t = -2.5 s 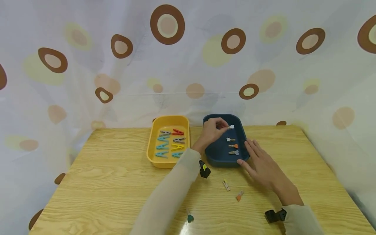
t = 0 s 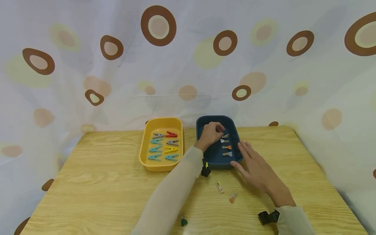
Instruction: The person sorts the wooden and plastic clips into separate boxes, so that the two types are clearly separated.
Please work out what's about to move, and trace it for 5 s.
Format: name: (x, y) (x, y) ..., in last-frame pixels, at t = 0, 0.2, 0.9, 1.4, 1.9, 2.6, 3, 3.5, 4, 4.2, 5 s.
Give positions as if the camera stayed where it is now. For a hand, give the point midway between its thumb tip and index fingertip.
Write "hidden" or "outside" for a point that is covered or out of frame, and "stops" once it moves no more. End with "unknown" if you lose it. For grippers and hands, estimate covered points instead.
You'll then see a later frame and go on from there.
wooden clip with green heart: (184, 221) (184, 221) (184, 221) (184, 221) (184, 221) (184, 221) (183, 219) (185, 216) (186, 204) (186, 198) (189, 186)
left hand: (226, 131) (227, 130) (220, 138) (211, 157) (199, 180) (188, 202) (187, 209) (188, 209) (187, 200) (187, 195) (190, 182)

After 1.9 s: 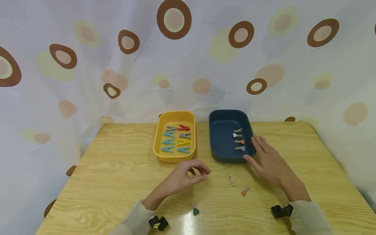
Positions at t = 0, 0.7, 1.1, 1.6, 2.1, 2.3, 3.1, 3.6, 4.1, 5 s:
wooden clip with green heart: (196, 210) (196, 210) (195, 210) (198, 207) (198, 196) (198, 189) (202, 178) (211, 160) (220, 145) (233, 138)
left hand: (212, 173) (200, 194) (200, 200) (200, 201) (200, 192) (199, 187) (203, 175) (212, 158) (221, 144) (234, 137)

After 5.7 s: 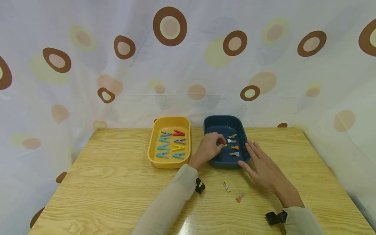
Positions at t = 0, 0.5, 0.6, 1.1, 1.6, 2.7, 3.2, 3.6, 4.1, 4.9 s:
left hand: (228, 144) (226, 142) (226, 143) (226, 143) (229, 144) (232, 180) (228, 184) (228, 186) stops

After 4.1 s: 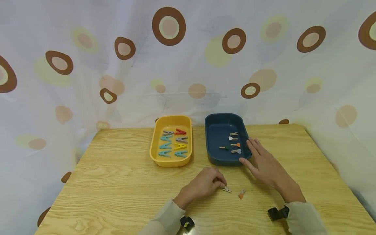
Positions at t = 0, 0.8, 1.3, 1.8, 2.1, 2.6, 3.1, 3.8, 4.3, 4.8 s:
wooden clip with yellow heart: (226, 189) (227, 189) (224, 178) (219, 157) (218, 147) (220, 136) (221, 131) (222, 131) (223, 134) (218, 138)
left hand: (228, 183) (229, 185) (226, 176) (221, 156) (220, 146) (222, 137) (223, 131) stops

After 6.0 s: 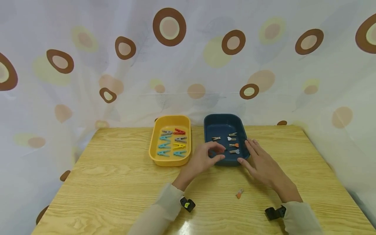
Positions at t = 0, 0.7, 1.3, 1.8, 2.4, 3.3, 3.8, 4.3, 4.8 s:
wooden clip with orange heart: (240, 194) (240, 194) (239, 193) (238, 192) (237, 190) (220, 157) (218, 133) (223, 126) (227, 128)
left hand: (228, 152) (240, 181) (242, 189) (242, 191) (238, 188) (222, 156) (220, 134) (226, 126) (228, 127)

